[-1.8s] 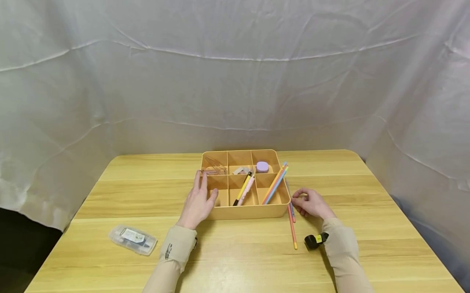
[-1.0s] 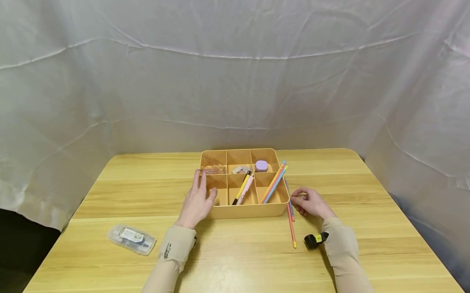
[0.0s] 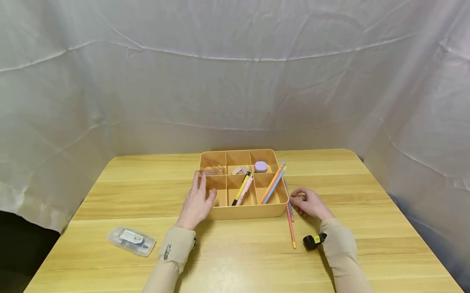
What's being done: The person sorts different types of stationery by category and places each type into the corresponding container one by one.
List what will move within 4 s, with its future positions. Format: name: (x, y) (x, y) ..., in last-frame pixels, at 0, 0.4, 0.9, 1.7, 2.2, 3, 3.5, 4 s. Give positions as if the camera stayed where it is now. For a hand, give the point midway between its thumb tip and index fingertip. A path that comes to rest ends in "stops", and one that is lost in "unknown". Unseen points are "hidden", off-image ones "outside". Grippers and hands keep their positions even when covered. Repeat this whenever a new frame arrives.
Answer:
purple pencil: (290, 205) (290, 205) (291, 205) (294, 203) (295, 206) (296, 208) (296, 210) (300, 196)
right hand: (291, 198) (291, 198) (291, 198) (292, 197) (291, 194) (292, 196) (293, 207) (300, 191)

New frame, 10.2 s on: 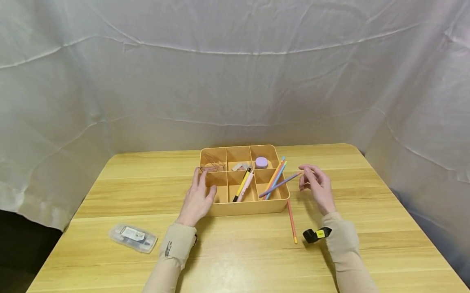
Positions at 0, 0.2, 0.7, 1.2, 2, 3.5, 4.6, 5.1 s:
right hand: (303, 168) (302, 169) (297, 178) (290, 191) (288, 195) stops

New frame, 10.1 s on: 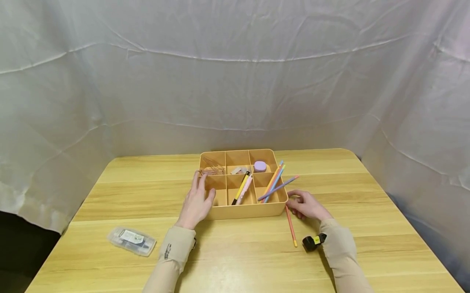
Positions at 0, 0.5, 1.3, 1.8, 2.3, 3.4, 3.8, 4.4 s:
red pencil with yellow eraser: (290, 221) (290, 221) (290, 221) (290, 221) (294, 220) (294, 217) (293, 205) (302, 176)
right hand: (287, 199) (287, 199) (286, 200) (286, 200) (289, 202) (292, 203) (296, 193) (307, 171)

